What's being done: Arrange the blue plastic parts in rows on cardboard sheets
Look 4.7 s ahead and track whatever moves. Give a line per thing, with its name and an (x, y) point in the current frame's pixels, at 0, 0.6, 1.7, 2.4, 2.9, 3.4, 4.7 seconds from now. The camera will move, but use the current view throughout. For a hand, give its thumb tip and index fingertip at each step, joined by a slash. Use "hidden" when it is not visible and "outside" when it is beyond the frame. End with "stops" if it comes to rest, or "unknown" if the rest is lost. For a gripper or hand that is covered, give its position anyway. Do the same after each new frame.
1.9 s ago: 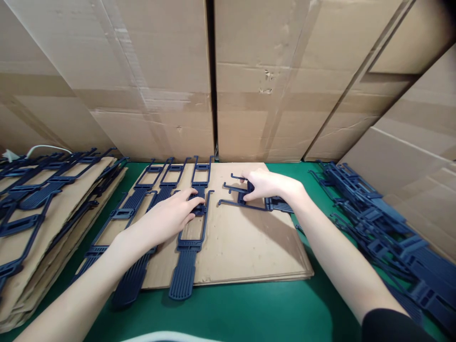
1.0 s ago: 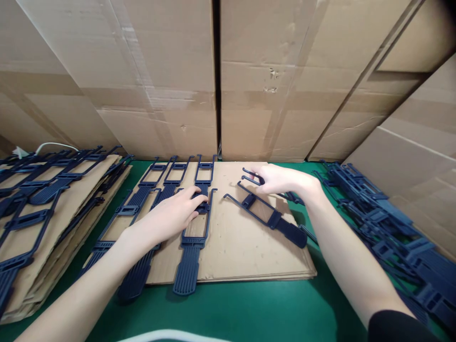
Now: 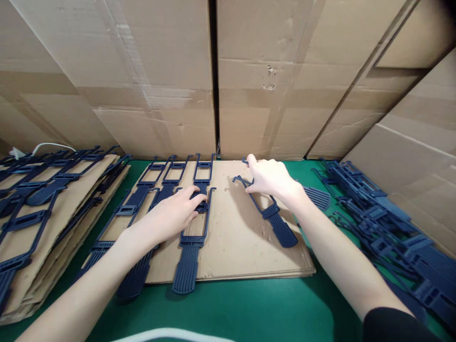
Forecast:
blue plastic frame with ribbed paddle: (265, 206) (259, 211) (259, 202) (267, 193) (268, 193) (256, 200) (268, 191)
blue plastic frame with ribbed paddle: (285, 187) (272, 195) (274, 189) (277, 185) (276, 186) (265, 190) (307, 192)
left hand: (196, 209)/(205, 200) (200, 212)/(204, 201) (201, 213)/(205, 202) (201, 214)/(205, 202) (202, 212)/(206, 197) (210, 220)/(216, 208) (226, 245)/(235, 238)
right hand: (248, 189)/(251, 165) (240, 191)/(247, 174) (248, 184)/(248, 167) (254, 181)/(263, 165) (253, 172)/(258, 160) (237, 192)/(244, 172) (282, 178)/(292, 167)

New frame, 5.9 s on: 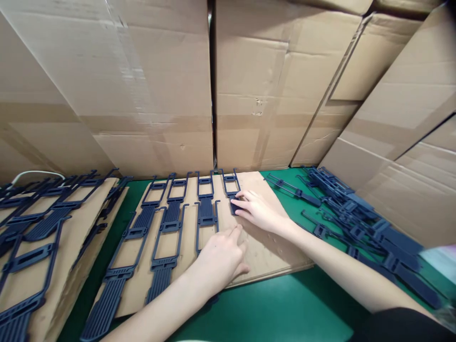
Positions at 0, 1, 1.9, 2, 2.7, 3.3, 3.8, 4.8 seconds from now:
blue plastic frame with ribbed paddle: (294, 191) (291, 188) (263, 231) (258, 235) (242, 239) (240, 237) (240, 238) (245, 237)
blue plastic frame with ribbed paddle: (343, 244) (343, 244) (343, 244) (343, 244) (343, 244) (343, 244) (336, 247) (329, 243)
left hand: (247, 270)/(244, 245) (245, 259)/(243, 247) (243, 259)/(245, 244) (241, 260)/(244, 246) (237, 252)/(240, 240) (232, 248)/(232, 241) (235, 252)/(230, 245) (241, 251)/(240, 240)
right hand: (237, 211)/(231, 203) (295, 188)/(294, 187) (258, 231)/(262, 231) (251, 232)/(256, 232) (250, 223)/(246, 227) (252, 227)/(247, 231) (296, 214)/(301, 208) (291, 216)/(288, 207)

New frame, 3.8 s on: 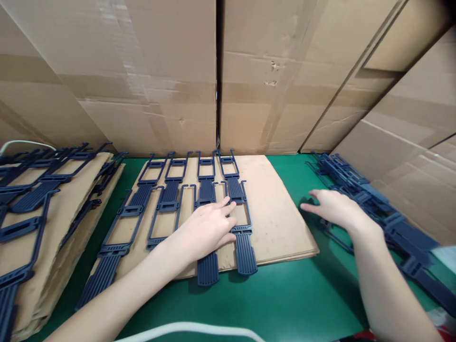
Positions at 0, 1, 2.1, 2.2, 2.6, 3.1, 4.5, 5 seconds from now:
blue plastic frame with ribbed paddle: (342, 237) (335, 233) (326, 177) (326, 177) (303, 184) (309, 180) (276, 196) (261, 183)
left hand: (234, 237)/(229, 228) (240, 235)/(240, 225) (239, 234)/(243, 218) stops
right hand: (301, 201)/(307, 196) (296, 203)/(293, 194) (383, 163)/(379, 151) (369, 164)/(358, 155) (304, 177)/(300, 178) (323, 174)/(312, 164) (277, 198)/(282, 203) (267, 200)/(264, 190)

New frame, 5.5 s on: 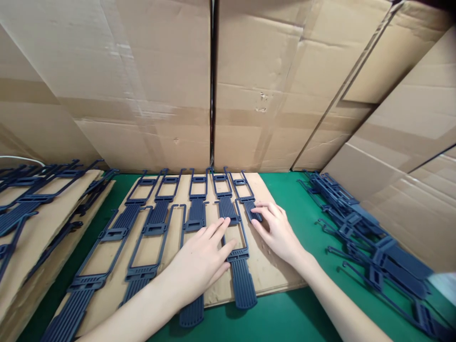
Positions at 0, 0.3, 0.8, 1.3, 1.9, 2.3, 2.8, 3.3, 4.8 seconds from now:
blue plastic frame with ribbed paddle: (369, 253) (369, 253) (369, 253) (369, 253) (335, 238) (318, 225) (309, 208) (310, 224) (287, 246)
left hand: (228, 262)/(235, 242) (228, 260)/(233, 242) (226, 259)/(232, 242) (233, 275)/(239, 236) (231, 268)/(236, 238) (231, 267)/(235, 238) (229, 267)/(236, 238) (231, 265)/(236, 236) (230, 263)/(236, 237)
right hand: (255, 220)/(252, 212) (258, 220)/(250, 211) (268, 218)/(262, 205) unknown

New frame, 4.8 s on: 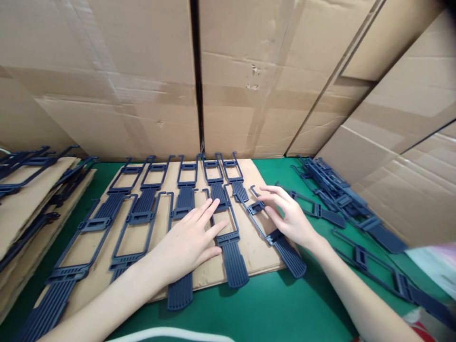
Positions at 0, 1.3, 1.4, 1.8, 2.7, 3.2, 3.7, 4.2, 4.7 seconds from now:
blue plastic frame with ribbed paddle: (269, 228) (248, 228) stops
left hand: (220, 248)/(226, 223) (220, 251)/(210, 230) (220, 251)/(210, 231) (223, 250)/(226, 220) (227, 250)/(228, 217) (221, 251)/(223, 211) (224, 254)/(226, 217) (222, 254)/(223, 220) (221, 254)/(222, 221)
right hand: (268, 208)/(258, 201) (263, 217)/(244, 212) (261, 217)/(244, 212) (259, 218)/(247, 212) (257, 218)/(246, 211) (258, 218)/(247, 211) (258, 218)/(246, 211) (267, 209)/(255, 200) (291, 203)/(296, 192)

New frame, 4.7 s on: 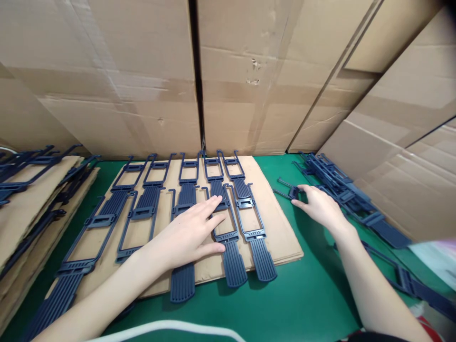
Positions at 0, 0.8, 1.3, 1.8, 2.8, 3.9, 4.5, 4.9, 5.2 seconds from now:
blue plastic frame with ribbed paddle: (310, 201) (294, 198) (293, 199) (294, 202) (268, 182) (258, 176) stops
blue plastic frame with ribbed paddle: (388, 269) (388, 269) (388, 269) (388, 269) (388, 269) (388, 269) (388, 269) (384, 273) (363, 256)
right hand: (293, 199)/(298, 188) (301, 187)/(302, 183) (301, 198)/(304, 204) (293, 210)/(306, 214) (273, 197)/(276, 186) (270, 200)/(266, 193) (284, 193)/(277, 184) (372, 276)/(366, 250) (361, 267)/(356, 251)

